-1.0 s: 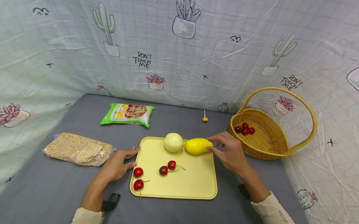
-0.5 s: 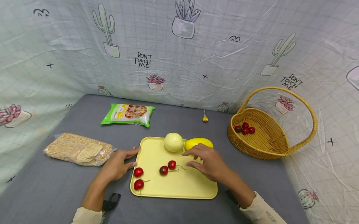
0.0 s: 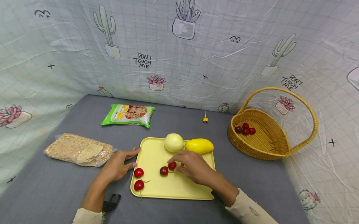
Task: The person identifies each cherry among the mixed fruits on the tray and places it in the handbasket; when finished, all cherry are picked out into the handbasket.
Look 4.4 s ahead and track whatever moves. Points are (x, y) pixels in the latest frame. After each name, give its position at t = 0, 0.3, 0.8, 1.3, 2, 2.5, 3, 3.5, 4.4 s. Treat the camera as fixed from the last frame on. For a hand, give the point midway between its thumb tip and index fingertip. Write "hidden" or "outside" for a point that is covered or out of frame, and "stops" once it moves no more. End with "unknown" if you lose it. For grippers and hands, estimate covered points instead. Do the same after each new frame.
red cherry: (172, 166) (172, 166) (176, 164) (181, 158) (202, 140) (220, 132) (240, 126) (254, 123) (258, 121)
right hand: (170, 168) (169, 168) (172, 168) (178, 161) (199, 141) (217, 133) (238, 125) (251, 122) (257, 119)

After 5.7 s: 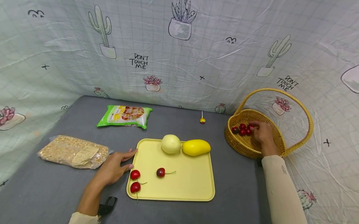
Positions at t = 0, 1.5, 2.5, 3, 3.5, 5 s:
right hand: (250, 125) (233, 115) (184, 150) (165, 171) (158, 179) (163, 176)

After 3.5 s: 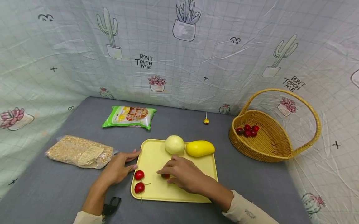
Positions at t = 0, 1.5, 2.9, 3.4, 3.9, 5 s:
dark red cherry: (165, 175) (169, 173) (214, 134) (233, 129) (248, 128) (255, 133)
right hand: (162, 180) (166, 176) (212, 134) (232, 128) (247, 125) (254, 132)

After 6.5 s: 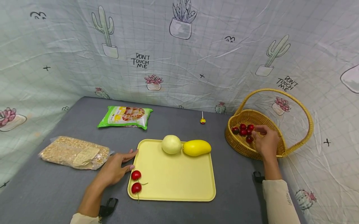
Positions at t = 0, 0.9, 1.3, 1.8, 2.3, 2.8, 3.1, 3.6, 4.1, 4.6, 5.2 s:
red cherry: (136, 188) (136, 188) (136, 188) (136, 188) (136, 188) (136, 188) (136, 188) (136, 188) (137, 190) (143, 188) (160, 173)
right hand: (254, 129) (229, 126) (206, 135) (181, 153) (161, 170) (147, 185) (139, 191) (133, 193) (135, 192) (142, 190) (158, 176)

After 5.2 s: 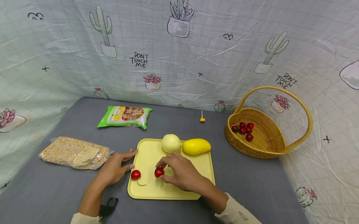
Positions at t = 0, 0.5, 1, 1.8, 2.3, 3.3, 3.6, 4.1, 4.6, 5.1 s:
red cherry: (159, 172) (177, 156) (196, 143) (225, 130) (241, 125) (258, 124) (259, 126) (256, 131) stops
right hand: (157, 175) (175, 158) (194, 145) (225, 130) (242, 125) (258, 122) (258, 125) (255, 130) (256, 130) (258, 121)

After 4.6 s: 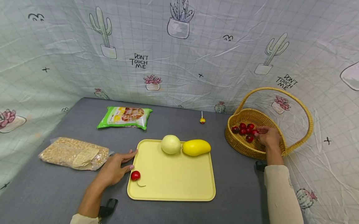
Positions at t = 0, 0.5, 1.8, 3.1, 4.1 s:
right hand: (256, 131) (258, 122) (202, 137) (149, 175) (134, 183)

